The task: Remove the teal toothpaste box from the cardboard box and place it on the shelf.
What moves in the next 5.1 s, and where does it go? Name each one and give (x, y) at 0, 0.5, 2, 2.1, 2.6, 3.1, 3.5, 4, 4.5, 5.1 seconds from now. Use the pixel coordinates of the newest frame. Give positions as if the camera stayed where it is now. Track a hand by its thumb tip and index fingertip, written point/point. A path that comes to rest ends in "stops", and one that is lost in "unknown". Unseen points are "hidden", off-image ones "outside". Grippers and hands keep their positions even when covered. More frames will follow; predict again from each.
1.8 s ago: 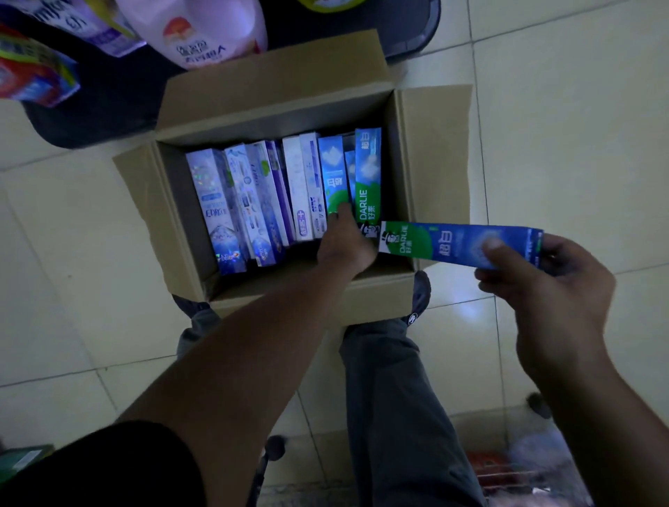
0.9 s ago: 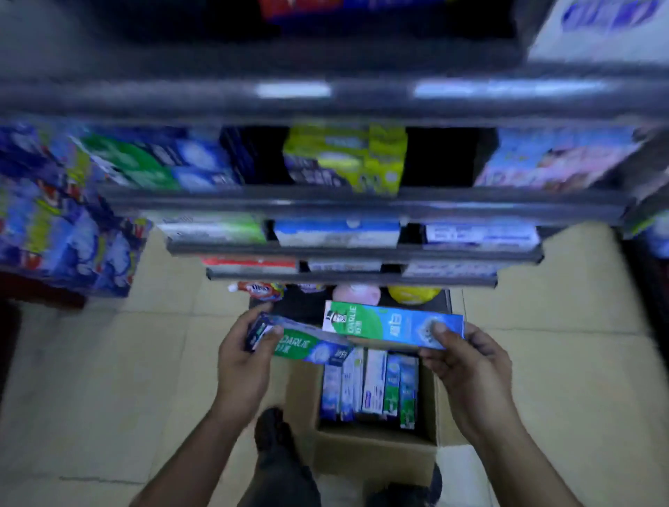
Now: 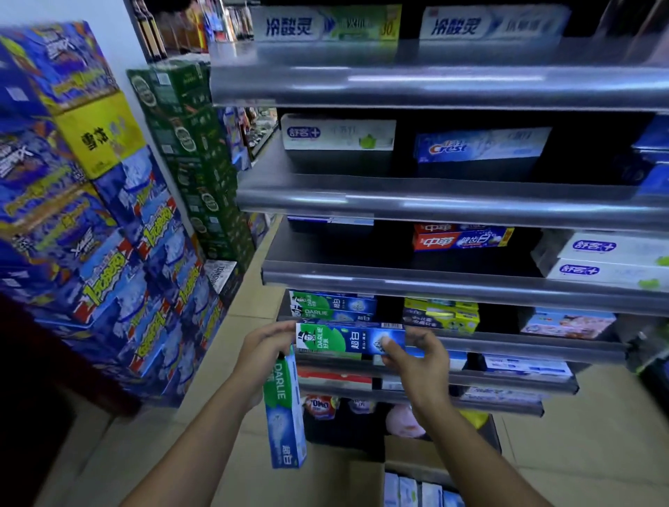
teal and blue Darlie toothpaste box: (350, 340) (330, 320) (332, 314) stops
teal and blue Darlie toothpaste box: (283, 408) (279, 385) (331, 323) (335, 314) (332, 302) stops
blue and white Crest toothpaste box: (408, 494) (408, 494) (408, 494) (408, 494) (408, 494) (408, 494) (408, 494) (408, 506) outside outside
left hand: (290, 347)/(306, 329) (286, 335)/(294, 316) (297, 315)/(294, 308) (302, 316)/(294, 303) (295, 307)/(296, 299) (345, 445)/(344, 432) outside outside outside outside
right hand: (385, 341)/(400, 336) (358, 340)/(374, 317) (357, 338)/(372, 328) (361, 325)/(375, 316) (354, 318)/(374, 304) (466, 419)/(464, 416) outside outside outside outside

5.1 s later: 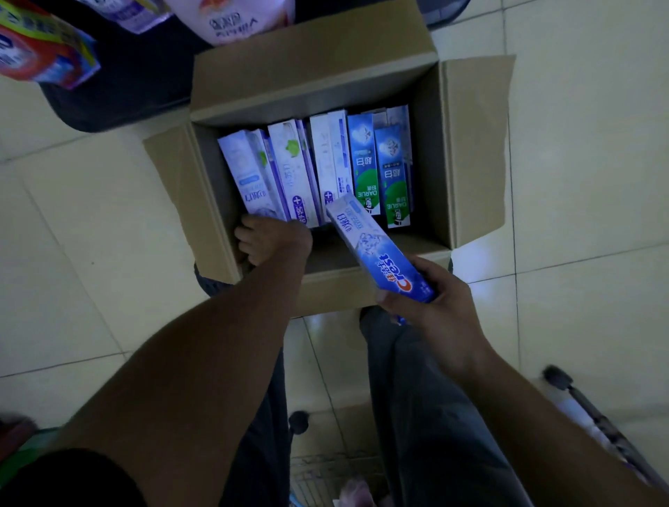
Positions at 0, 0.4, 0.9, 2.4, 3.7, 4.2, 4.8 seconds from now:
blue and white Crest toothpaste box: (249, 180) (266, 201) hidden hidden hidden hidden hidden
left hand: (292, 222)/(251, 220) (282, 241)/(266, 240) unknown
right hand: (379, 296)/(396, 261) (404, 296)/(405, 269) unknown

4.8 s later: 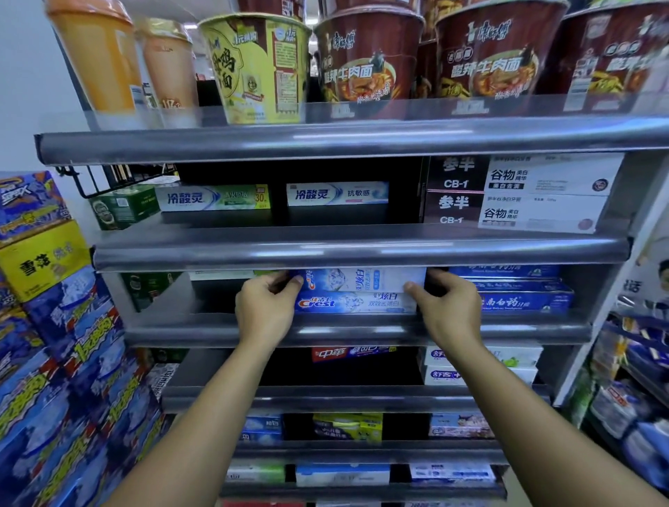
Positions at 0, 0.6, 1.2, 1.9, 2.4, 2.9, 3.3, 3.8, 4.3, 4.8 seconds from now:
white Saky toothpaste box with green leaf: hidden hidden outside outside outside outside outside outside (489, 409) (315, 341)
white Saky toothpaste box with green leaf: hidden hidden outside outside outside outside outside outside outside (213, 444)
left hand: (299, 275)/(299, 275) (288, 327)/(285, 308) outside outside outside outside outside outside (382, 441)/(376, 435) (221, 368)/(227, 355)
right hand: (407, 281)/(421, 272) (435, 341)/(442, 322) outside outside outside outside outside outside (563, 422)/(555, 382) (358, 346)/(386, 320)

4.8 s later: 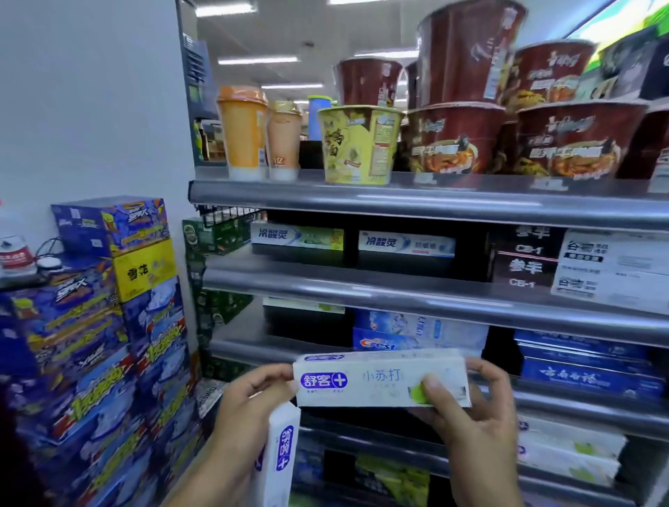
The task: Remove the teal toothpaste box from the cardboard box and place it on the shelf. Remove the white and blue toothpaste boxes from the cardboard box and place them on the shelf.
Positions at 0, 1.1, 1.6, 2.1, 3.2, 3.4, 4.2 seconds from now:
white Saky toothpaste box with green leaf: (382, 379) (279, 326) stops
white Saky toothpaste box with green leaf: (276, 460) (211, 381) (247, 364) (279, 324) (276, 304) stops
left hand: (296, 388)/(302, 377) (224, 312)/(230, 310) (193, 309)/(219, 319) (233, 327)/(228, 311) (272, 488)/(279, 468) outside outside
right hand: (426, 391)/(453, 371) (315, 341)/(337, 317) (278, 399)/(297, 377) (322, 323)/(327, 317) (389, 489)/(387, 478) outside outside

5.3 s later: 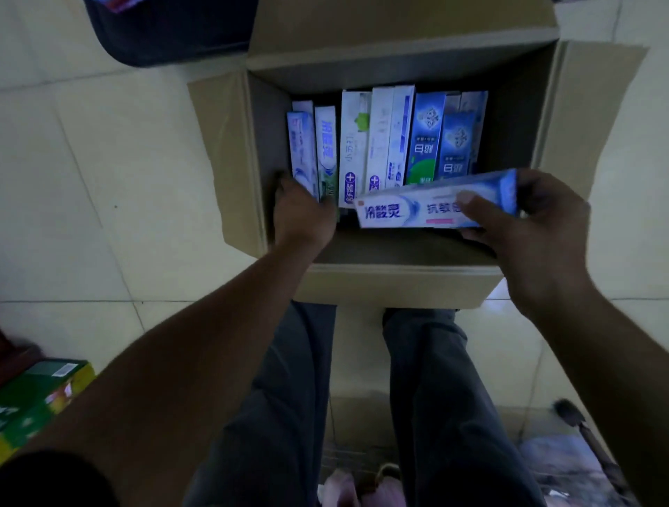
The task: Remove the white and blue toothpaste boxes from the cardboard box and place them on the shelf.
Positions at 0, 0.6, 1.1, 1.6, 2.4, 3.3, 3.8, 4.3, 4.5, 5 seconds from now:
white and blue Lengsuanling toothpaste box: (436, 202) (460, 194) hidden hidden hidden hidden hidden hidden hidden hidden
white and blue Lengsuanling toothpaste box: (303, 157) (316, 163) hidden hidden hidden hidden hidden hidden hidden hidden
left hand: (327, 193)/(295, 179) (301, 196)/(295, 186) unknown
right hand: (463, 196)/(480, 186) (539, 176)/(564, 170) unknown

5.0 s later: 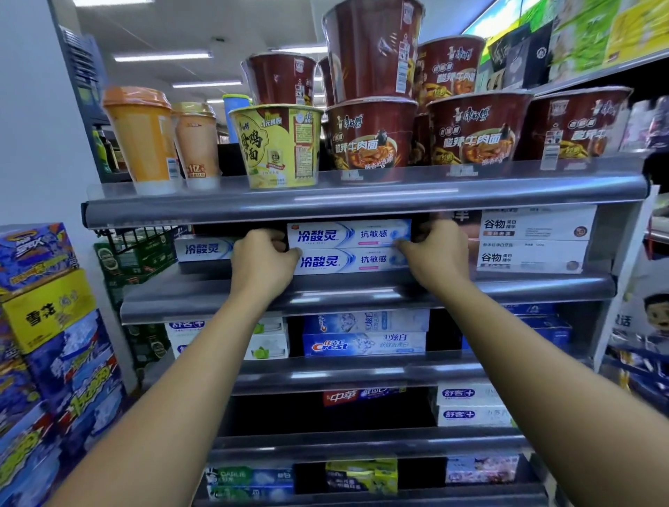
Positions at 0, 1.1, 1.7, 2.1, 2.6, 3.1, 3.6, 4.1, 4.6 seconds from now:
white Saky toothpaste box with green lime: outside outside outside outside outside outside outside outside (359, 429)
left hand: (299, 248)/(286, 238) outside outside outside outside outside outside outside/(292, 503) (275, 423)/(276, 415)
right hand: (400, 237)/(411, 244) outside outside outside outside outside outside outside (402, 430)/(409, 412)

